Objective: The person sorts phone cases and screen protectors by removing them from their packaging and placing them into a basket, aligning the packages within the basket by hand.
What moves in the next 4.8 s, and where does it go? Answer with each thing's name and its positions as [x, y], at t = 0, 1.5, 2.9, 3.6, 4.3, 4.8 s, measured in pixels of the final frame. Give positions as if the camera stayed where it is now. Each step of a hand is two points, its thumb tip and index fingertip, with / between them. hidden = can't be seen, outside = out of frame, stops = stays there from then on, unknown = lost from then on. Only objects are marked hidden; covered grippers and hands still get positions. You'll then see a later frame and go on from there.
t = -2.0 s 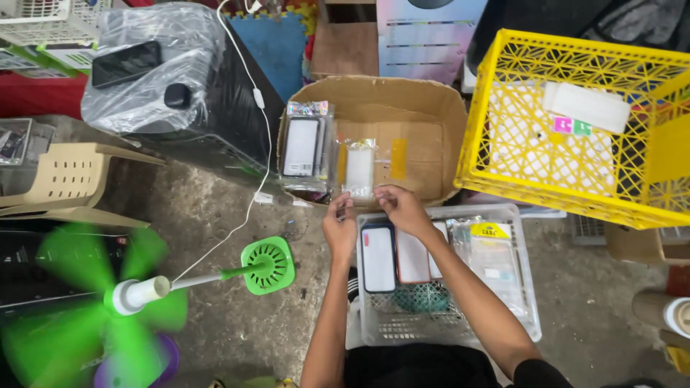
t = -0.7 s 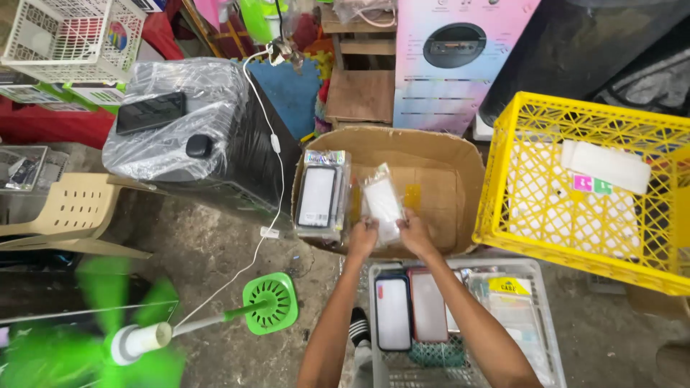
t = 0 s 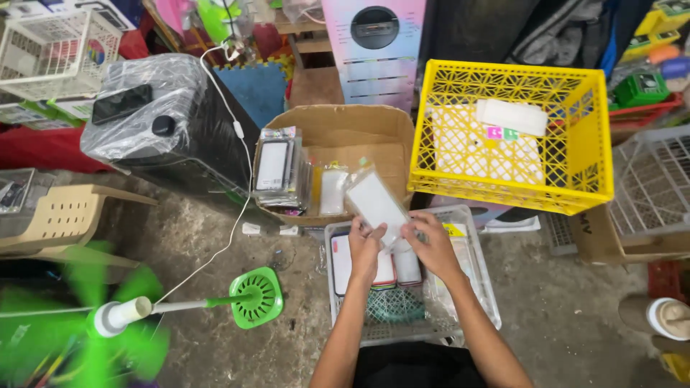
clear phone case with white insert: [375, 202] [407, 220] [430, 247] [406, 249] [414, 249] [414, 249]
clear plastic sleeve: [373, 199] [401, 218] [342, 213] [376, 247] [420, 259] [454, 260]
left hand: [384, 226]/[374, 218] [423, 241]/[407, 219] [357, 232]/[345, 218] [374, 265]/[366, 248] [412, 261]/[409, 251] [456, 273]/[443, 264]
right hand: [404, 232]/[407, 229] [443, 247]/[443, 239] [439, 257]/[444, 254] [413, 263]/[420, 247] [432, 264]/[436, 240] [474, 264]/[476, 250]

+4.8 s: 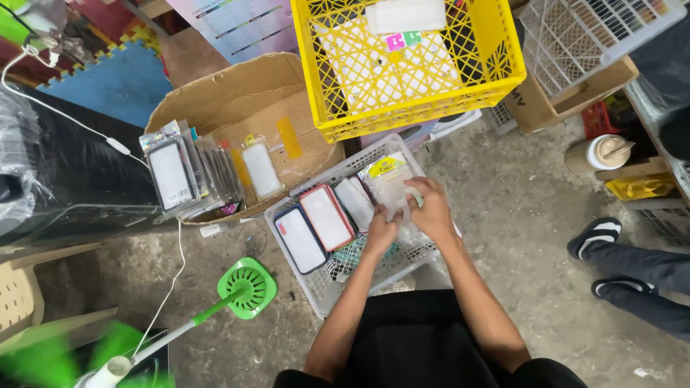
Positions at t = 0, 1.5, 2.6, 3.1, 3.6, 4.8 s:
clear plastic sleeve: [395, 196] [408, 204] stops
clear phone case with white insert: [261, 169] [261, 169] [272, 173] [259, 153] [261, 178] [331, 203]
clear plastic sleeve with yellow label: [260, 166] [260, 166] [274, 171] [261, 151] [255, 174] [280, 196]
left hand: [400, 209]/[387, 202] [313, 207]/[308, 193] [280, 173]/[273, 175] [262, 163]/[257, 158] [277, 193]/[252, 187] [300, 216]/[267, 200]
right hand: [410, 198]/[407, 182] [348, 201]/[340, 191] [282, 185]/[282, 183] [276, 156]/[277, 149] [320, 202]/[325, 187] [363, 199]/[365, 171]

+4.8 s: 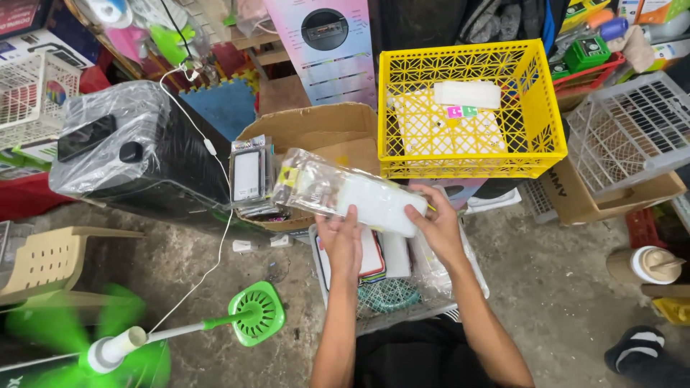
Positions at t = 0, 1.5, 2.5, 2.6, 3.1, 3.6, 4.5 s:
clear phone case with white insert: [379, 205] [391, 241] [386, 235] stops
clear plastic sleeve with yellow label: [340, 192] [363, 241] [368, 242] [368, 242] [406, 227] [432, 225] [426, 227]
left hand: [353, 209]/[328, 193] [360, 251]/[352, 238] [363, 253]/[357, 240] [364, 253]/[357, 241] [405, 236]/[401, 230] [441, 261]/[420, 222] [421, 249]/[420, 224]
right hand: [407, 207]/[413, 186] [398, 255]/[409, 241] [392, 251]/[399, 224] [387, 245]/[397, 222] [411, 243]/[410, 218] [439, 257]/[433, 223] [437, 248]/[428, 215]

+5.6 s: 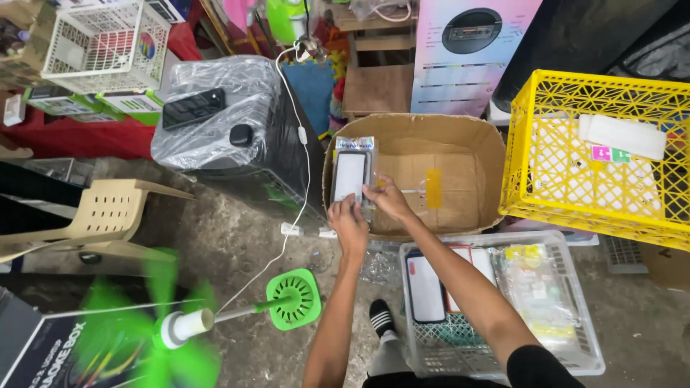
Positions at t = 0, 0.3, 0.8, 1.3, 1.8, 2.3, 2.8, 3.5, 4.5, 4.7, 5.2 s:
black-rimmed phone case: [349, 178] [355, 175] [365, 190] [419, 220] [463, 249] [478, 267] [492, 265] [507, 264] [469, 278] stops
clear plastic sleeve with holographic header: [350, 172] [354, 169] [361, 183] [411, 214] [463, 249] [469, 263] [453, 247] [408, 232] [458, 274] [479, 277] [529, 291]
left hand: [356, 205]/[351, 194] [368, 205]/[360, 191] [355, 207]/[334, 197] [423, 231]/[406, 215] [468, 261]/[452, 242] [493, 278]/[467, 253] [471, 263]/[446, 241] [423, 250]/[404, 237] [459, 290]/[450, 273] [479, 291]/[468, 272] [513, 309]/[498, 283]
right hand: [364, 187]/[377, 177] [370, 192]/[380, 184] [389, 204]/[387, 197] [466, 247]/[473, 235] [541, 295]/[535, 288] [533, 283]/[532, 273] [541, 279]/[539, 275] [521, 281]/[525, 267] [476, 282]/[476, 269] [500, 286]/[503, 261] [551, 306]/[555, 284]

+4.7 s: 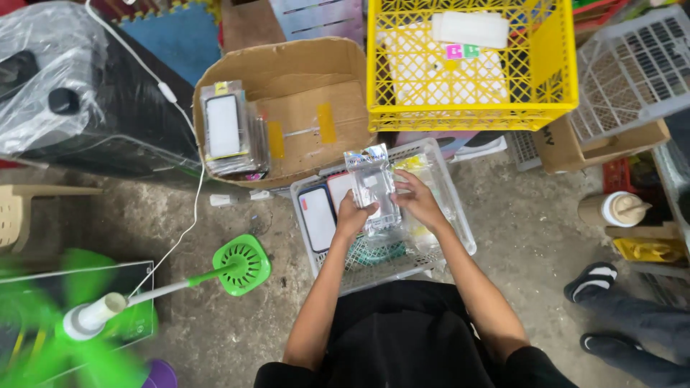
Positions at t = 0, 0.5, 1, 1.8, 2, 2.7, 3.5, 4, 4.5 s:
clear plastic sleeve with holographic header: [374, 190] [420, 191] [419, 191] [420, 190] [423, 190] [420, 191] [417, 190] [418, 193] [418, 185]
left hand: [379, 203]/[368, 189] [417, 212]/[403, 194] [409, 211]/[409, 208] [418, 214]/[399, 187] [422, 216]/[399, 187] [427, 229]/[411, 198] [426, 229]/[425, 198] [425, 233]/[421, 199] [408, 200]/[414, 177]
right hand: [395, 194]/[395, 170] [443, 199]/[443, 179] [435, 235]/[429, 201] [444, 248]/[430, 210] [454, 233]/[439, 212] [448, 231]/[438, 207] [442, 232]/[434, 200] [435, 235]/[430, 206] [431, 217]/[427, 182]

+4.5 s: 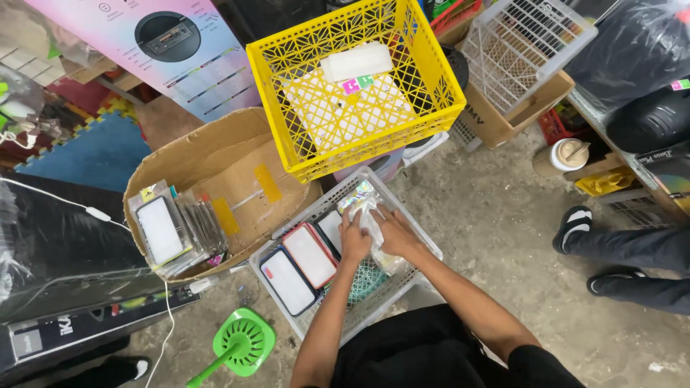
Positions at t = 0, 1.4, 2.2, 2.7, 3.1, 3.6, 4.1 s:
clear plastic sleeve with holographic header: [367, 212] [377, 241] stops
black-rimmed phone case: [160, 228] [166, 236] [239, 219] [324, 180] [328, 180] [332, 195] [338, 192]
clear plastic sleeve with yellow label: [158, 224] [166, 231] [233, 215] [316, 173] [320, 175] [324, 192] [329, 188]
left hand: [363, 230]/[360, 208] [176, 275]/[144, 271] [245, 236]/[232, 225] [338, 204]/[320, 193] [343, 202]/[325, 188] [353, 213]/[327, 200] [349, 211]/[325, 194]
right hand: [388, 241]/[371, 209] [184, 256]/[187, 231] [269, 231]/[253, 217] [358, 209]/[369, 203] [382, 214]/[374, 205] [379, 212]/[379, 201] [379, 213]/[380, 209]

